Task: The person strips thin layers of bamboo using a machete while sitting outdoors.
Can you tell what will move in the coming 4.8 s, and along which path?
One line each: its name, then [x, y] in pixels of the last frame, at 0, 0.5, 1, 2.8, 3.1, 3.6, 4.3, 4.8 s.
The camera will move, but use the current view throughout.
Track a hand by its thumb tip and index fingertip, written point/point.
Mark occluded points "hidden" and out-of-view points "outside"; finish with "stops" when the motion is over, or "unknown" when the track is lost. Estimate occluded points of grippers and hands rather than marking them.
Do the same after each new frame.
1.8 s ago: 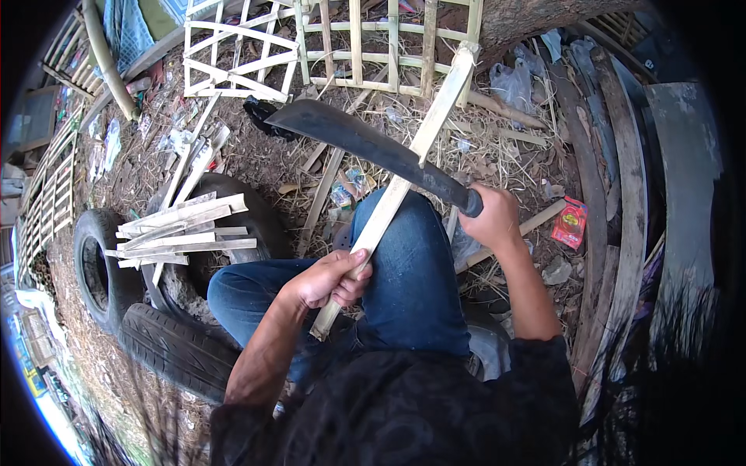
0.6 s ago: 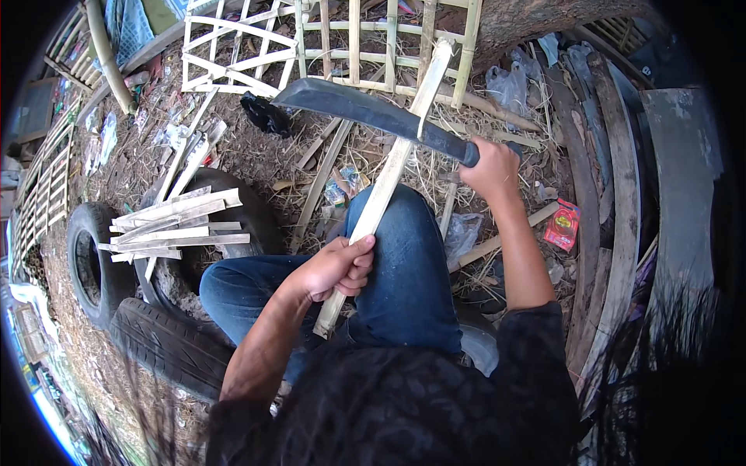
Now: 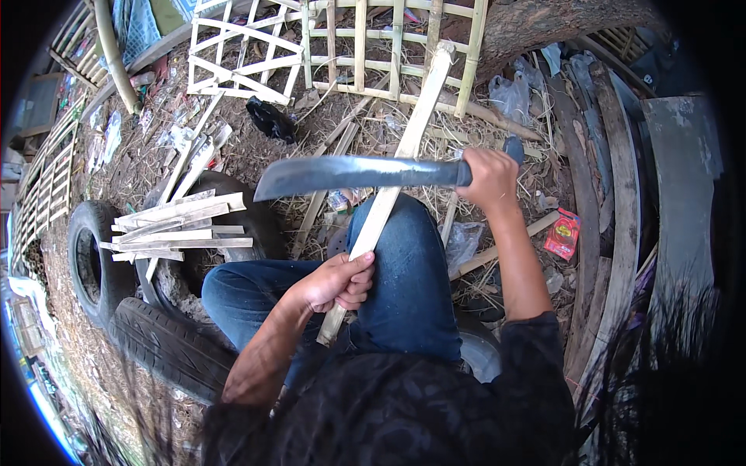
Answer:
machete with dark handle: [371, 172] [520, 105] [364, 219] [434, 72] [384, 137] [424, 59] [432, 46] [415, 92]
right hand: [463, 172]/[470, 162] [513, 190]/[519, 193] [458, 231]/[462, 213] [489, 146]/[494, 139] [452, 205]/[461, 200] [479, 128]/[481, 122] [484, 125]/[488, 112] [465, 174]/[471, 167]

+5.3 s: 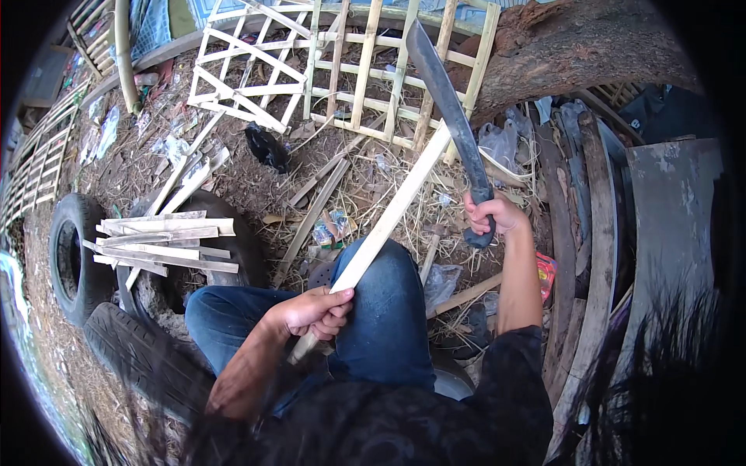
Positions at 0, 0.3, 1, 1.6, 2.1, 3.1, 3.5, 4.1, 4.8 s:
machete with dark handle: [458, 128] [385, 174] [513, 133] [366, 241] [411, 241] [447, 218] [340, 233] [330, 245] [335, 255]
long pale bamboo strip: [379, 235] [382, 230] [396, 232] [395, 259] [400, 254] [396, 258] [387, 253] [390, 258] [384, 273]
left hand: [352, 288]/[331, 311] [351, 289]/[331, 311] [352, 297]/[327, 315] [346, 322]/[320, 337] [358, 313]/[333, 329] [366, 315]/[344, 336] [353, 297]/[333, 324] [357, 302]/[333, 325] [356, 319]/[333, 337]
right hand: [474, 216]/[475, 211] [461, 210]/[470, 201] [477, 209]/[485, 212] [456, 259]/[462, 244] [486, 242]/[494, 233] [423, 294]/[431, 298] [404, 308]/[410, 298] [379, 301]/[411, 286] [392, 296]/[425, 285]

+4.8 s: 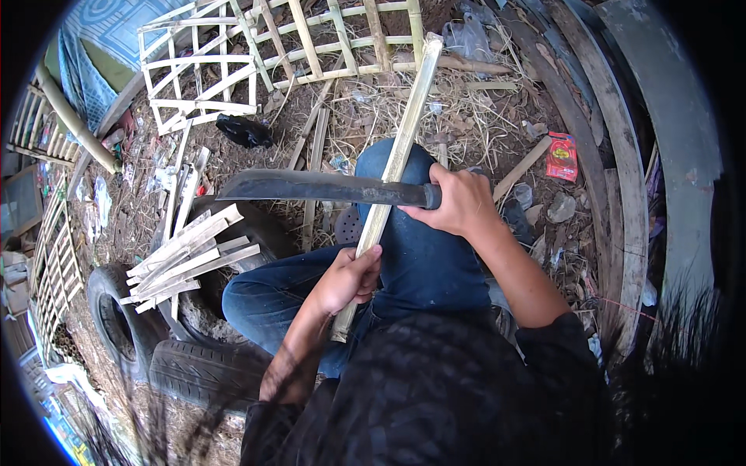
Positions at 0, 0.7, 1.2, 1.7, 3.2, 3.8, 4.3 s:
machete with dark handle: [336, 189] [336, 198] [336, 207] [337, 199] [344, 228] [395, 128] [410, 77]
long pale bamboo strip: [389, 186] [380, 205] [371, 221] [356, 241] [358, 245] [386, 226] [400, 205]
left hand: [378, 244]/[362, 271] [370, 261]/[355, 292] [361, 279]/[342, 307] [338, 319]/[326, 351] [338, 320]/[325, 345] [357, 297]/[340, 324] [373, 263]/[355, 291]
right hand: [408, 208]/[439, 186] [413, 213]/[441, 187] [415, 217]/[442, 188] [423, 213]/[446, 184] [423, 236]/[447, 210] [475, 178]/[483, 162] [488, 126]/[495, 120]

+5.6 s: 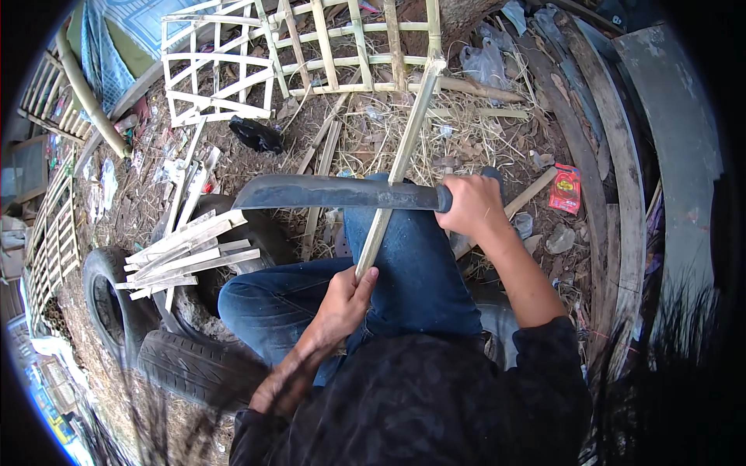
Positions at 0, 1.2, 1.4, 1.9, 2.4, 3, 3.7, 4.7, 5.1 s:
machete with dark handle: [347, 193] [374, 132] [353, 203] [394, 165] [384, 180] [390, 165] [478, 74] [419, 86] [455, 74]
long pale bamboo strip: [384, 212] [388, 221] [387, 221] [396, 218] [399, 211] [422, 214] [429, 213] [420, 210] [425, 205]
left hand: [376, 267]/[369, 291] [367, 283]/[370, 308] [366, 281]/[364, 307] [371, 277]/[366, 306] [376, 276]/[363, 301] [394, 276]/[381, 307] [395, 268]/[379, 300] [397, 269]/[389, 301] [400, 267]/[390, 299]
right hand: [442, 206]/[449, 197] [445, 192]/[457, 186] [451, 195]/[459, 181] [493, 170]/[500, 160] [478, 196]/[483, 181] [492, 173]/[497, 162] [533, 137]/[542, 133] [487, 132]/[490, 122] [527, 124]/[527, 117]

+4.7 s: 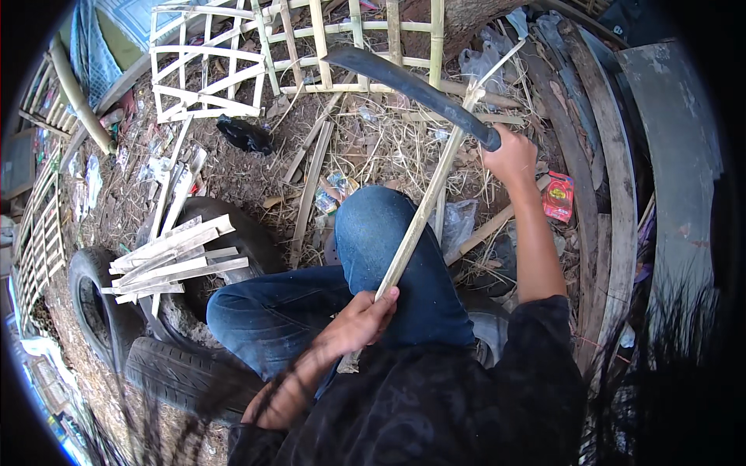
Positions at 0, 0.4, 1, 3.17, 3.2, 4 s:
machete with dark handle: [420, 92] [458, 81] [415, 84] [465, 85] [466, 79] [506, 130]
long pale bamboo strip: [417, 226] [423, 221] [415, 227] [411, 235] [407, 242] [385, 224]
left hand: [393, 286]/[385, 318] [396, 284]/[385, 316] [398, 284]/[385, 315] [367, 334]/[354, 359] [366, 332]/[354, 358] [351, 318]/[344, 337]
right hand: [487, 144]/[491, 133] [529, 138]/[529, 130] [483, 136]/[491, 129] [505, 156]/[513, 154] [502, 154]/[509, 153] [474, 217]/[478, 214]

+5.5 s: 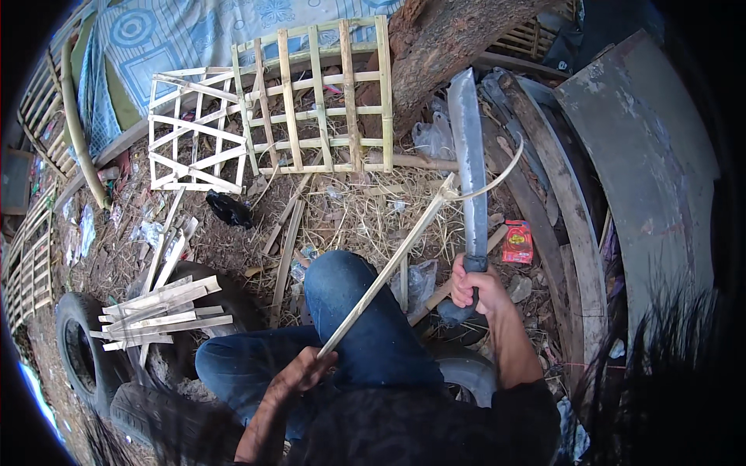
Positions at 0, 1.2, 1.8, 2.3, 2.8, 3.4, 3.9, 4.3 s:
machete with dark handle: [473, 192] [463, 216] [482, 217] [454, 220] [404, 236] [353, 291] [373, 266] [428, 177]
long pale bamboo strip: [379, 283] [376, 285] [384, 287] [382, 267] [380, 270] stops
left hand: [335, 354]/[321, 374] [331, 349]/[322, 362] [333, 346]/[324, 357] [342, 350]/[328, 372] [348, 346]/[337, 366] stops
right hand: [461, 282]/[465, 277] [460, 296]/[462, 290] [470, 308]/[472, 305] [461, 296]/[467, 294] [480, 272]/[484, 259] [446, 305]/[447, 285] [465, 261]/[468, 247] [495, 220]/[499, 206]

